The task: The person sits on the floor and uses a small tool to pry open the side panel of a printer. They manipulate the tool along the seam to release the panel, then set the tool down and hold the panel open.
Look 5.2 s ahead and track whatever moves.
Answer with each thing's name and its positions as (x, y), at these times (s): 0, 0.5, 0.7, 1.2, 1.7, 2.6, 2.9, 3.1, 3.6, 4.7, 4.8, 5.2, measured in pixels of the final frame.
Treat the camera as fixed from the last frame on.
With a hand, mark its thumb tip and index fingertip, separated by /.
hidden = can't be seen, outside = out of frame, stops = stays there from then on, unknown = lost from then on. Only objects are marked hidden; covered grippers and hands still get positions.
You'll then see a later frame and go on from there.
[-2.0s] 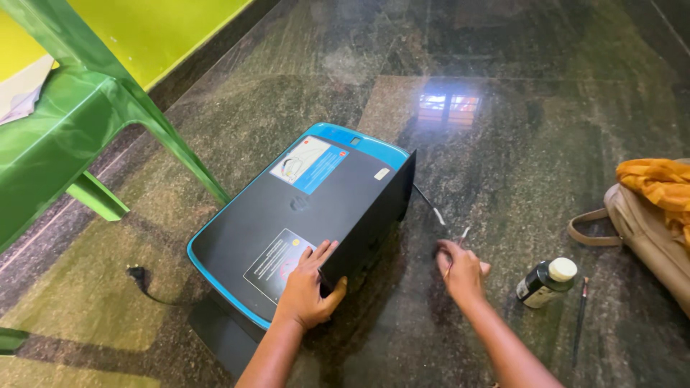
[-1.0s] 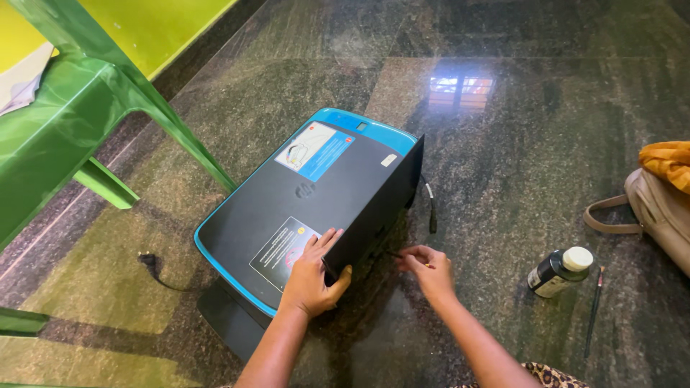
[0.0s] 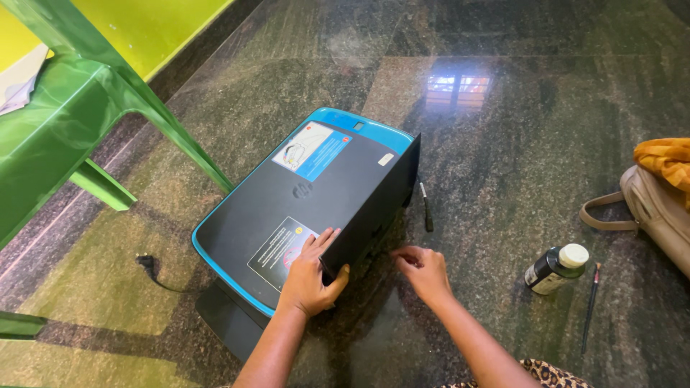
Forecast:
right hand: (398, 258)/(396, 253) (399, 256)/(396, 250) (399, 257)/(396, 252) (398, 259)/(394, 253) (405, 253)/(402, 247) (412, 250)/(407, 246) (407, 253)/(406, 249) (403, 256)/(401, 250) stops

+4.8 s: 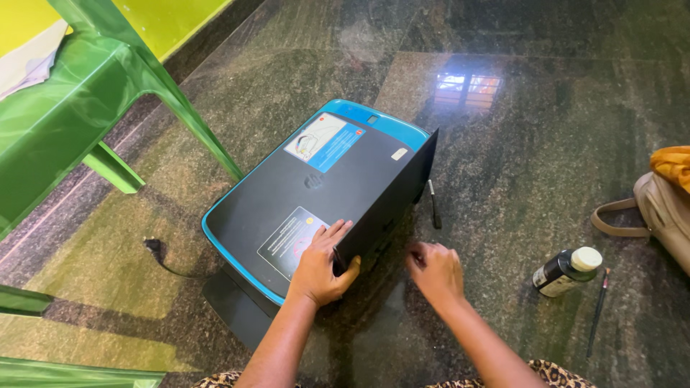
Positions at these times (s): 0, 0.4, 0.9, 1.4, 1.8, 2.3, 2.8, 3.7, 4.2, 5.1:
small thin dark tool: (408, 252) (406, 251) (398, 251) (405, 248) (405, 243) (406, 245) (407, 240) (412, 239) (419, 232) (423, 221)
right hand: (408, 254)/(409, 249) (409, 254)/(409, 246) (412, 254)/(409, 248) (414, 250)/(410, 246) (415, 248)/(413, 242) (416, 248)/(413, 245) (420, 244)/(418, 238) (422, 244)/(420, 238) (428, 239)/(425, 233) (432, 231)/(429, 227)

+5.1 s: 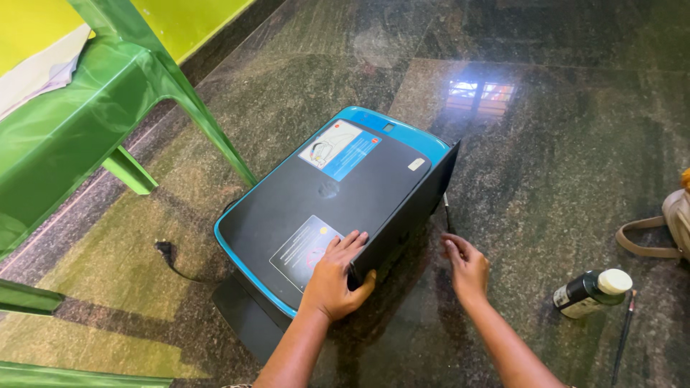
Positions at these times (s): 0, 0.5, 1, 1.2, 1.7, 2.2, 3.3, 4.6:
right hand: (449, 242)/(445, 237) (442, 244)/(441, 237) (435, 247)/(437, 242) (430, 250)/(431, 241) (454, 239)/(450, 230) (464, 237)/(457, 233) (439, 242)/(439, 233) (448, 236)/(450, 227)

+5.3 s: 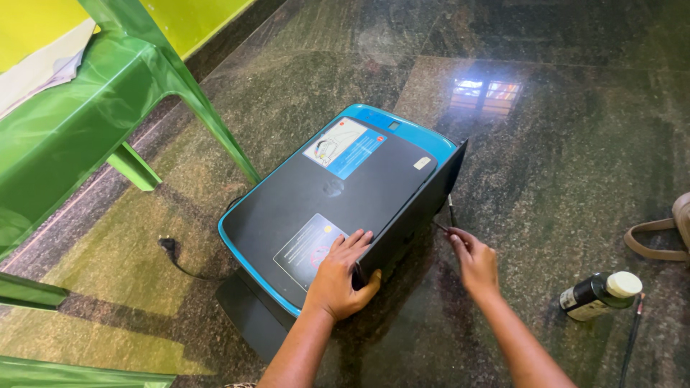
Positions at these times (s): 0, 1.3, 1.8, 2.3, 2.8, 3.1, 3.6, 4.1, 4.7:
small thin dark tool: (442, 227) (444, 230) (445, 230) (443, 225) (443, 225) (441, 228) (457, 236) (461, 231) (450, 222)
right hand: (454, 235)/(453, 226) (460, 236)/(457, 230) (464, 235)/(458, 229) (458, 239)/(453, 231) (448, 242)/(446, 233) (446, 243)/(444, 237) (480, 243)/(474, 234) (487, 237)/(476, 234) (465, 228)/(457, 224)

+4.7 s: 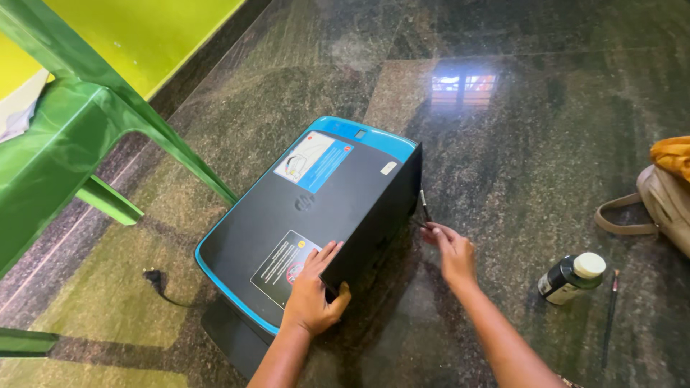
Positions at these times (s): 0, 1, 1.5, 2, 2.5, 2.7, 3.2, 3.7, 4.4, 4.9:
small thin dark tool: (423, 225) (420, 224) (423, 227) (415, 228) (415, 252) (418, 248) (417, 255) (410, 258) (407, 260) (403, 260)
right hand: (437, 229)/(430, 225) (438, 224)/(429, 221) (439, 227)/(429, 226) (430, 232)/(420, 227) (421, 247)/(409, 249) (429, 243)/(416, 243) (434, 248)/(425, 249) (420, 256)/(411, 255) stops

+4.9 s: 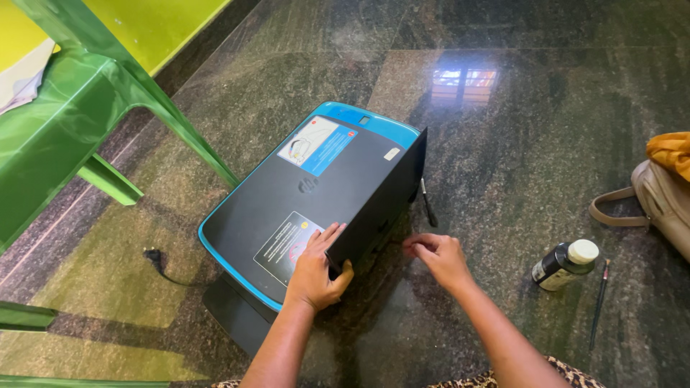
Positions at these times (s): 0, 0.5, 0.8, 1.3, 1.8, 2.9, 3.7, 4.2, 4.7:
small thin dark tool: (403, 245) (404, 243) (406, 245) (401, 248) (407, 244) (411, 240) (409, 242) (410, 232) (413, 235)

